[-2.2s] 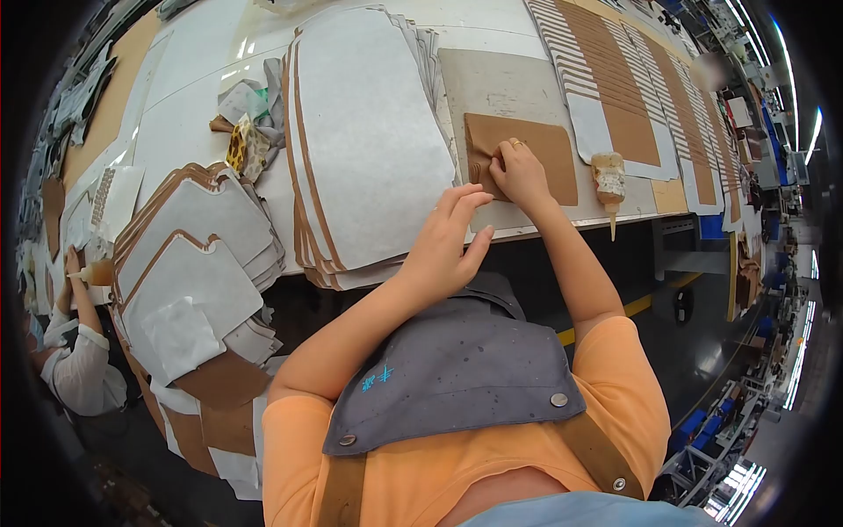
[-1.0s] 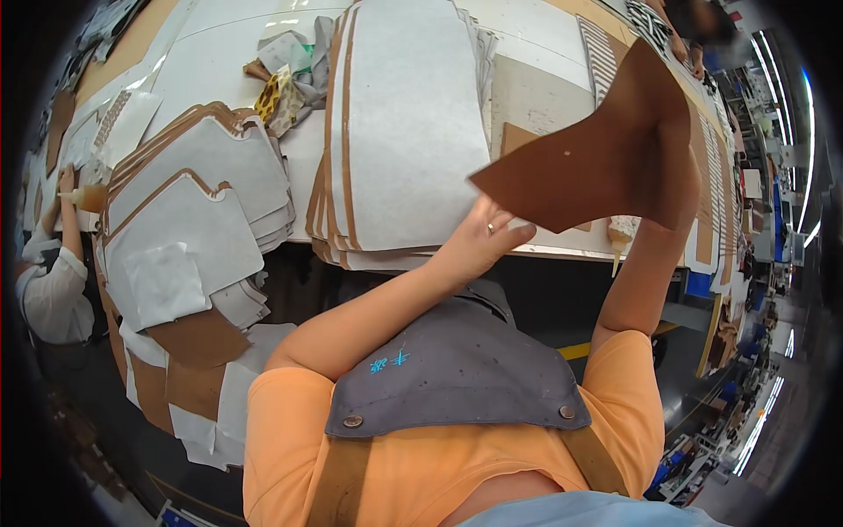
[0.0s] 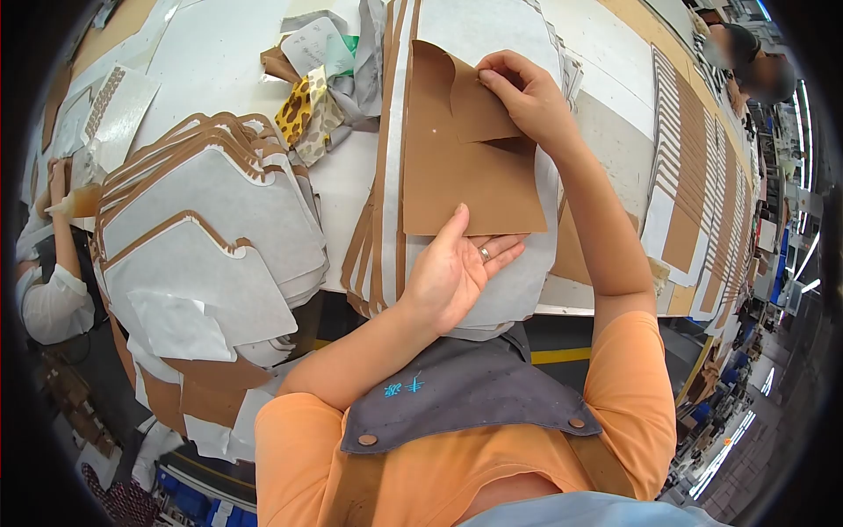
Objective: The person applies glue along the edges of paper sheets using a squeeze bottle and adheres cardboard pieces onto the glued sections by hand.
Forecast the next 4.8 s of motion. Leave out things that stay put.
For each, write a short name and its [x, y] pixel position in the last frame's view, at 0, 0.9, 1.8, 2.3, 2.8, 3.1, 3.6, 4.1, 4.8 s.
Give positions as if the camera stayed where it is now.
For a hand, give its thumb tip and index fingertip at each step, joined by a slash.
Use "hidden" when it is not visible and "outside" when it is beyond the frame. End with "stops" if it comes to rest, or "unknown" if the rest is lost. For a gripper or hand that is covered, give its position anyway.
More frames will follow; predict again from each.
brown rectangular cardboard piece: [468, 155] [465, 152] [470, 156] [463, 144] [464, 147] [463, 142] [468, 131] [467, 144] [474, 141]
left hand: [462, 203]/[505, 200] [511, 281]/[507, 235] [505, 267]/[500, 226] [505, 266]/[498, 223] [502, 265]/[492, 223] [505, 271]/[496, 229] [492, 274]/[480, 225] [493, 272]/[484, 225] [470, 183]/[451, 127]
right hand: [486, 75]/[480, 74] [485, 76]/[482, 73] [484, 80]/[484, 69] [501, 59]/[499, 40] [433, 76]/[424, 57] [439, 63]/[425, 44] [445, 180]/[412, 152] [442, 86]/[420, 58] [666, 192]/[675, 175]

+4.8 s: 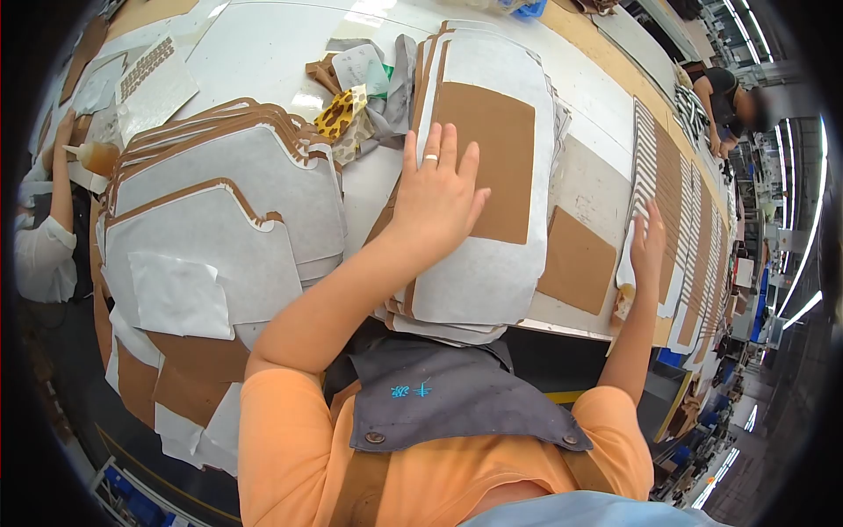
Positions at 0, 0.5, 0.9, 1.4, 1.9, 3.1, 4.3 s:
glue squeeze bottle: [624, 302] [626, 306] [656, 250] [521, 43] [485, 33] [494, 79] [670, 115]
left hand: [481, 190]/[471, 144] [409, 177]/[402, 143] [380, 215]/[385, 190] [369, 226]/[384, 205] [372, 227]/[385, 207] unknown
right hand: [640, 216]/[648, 203] [627, 293]/[632, 296] [680, 248]/[655, 233] [551, 34]/[539, 38] [503, 15]/[508, 17] [504, 73]/[502, 73] [694, 133]/[662, 108]

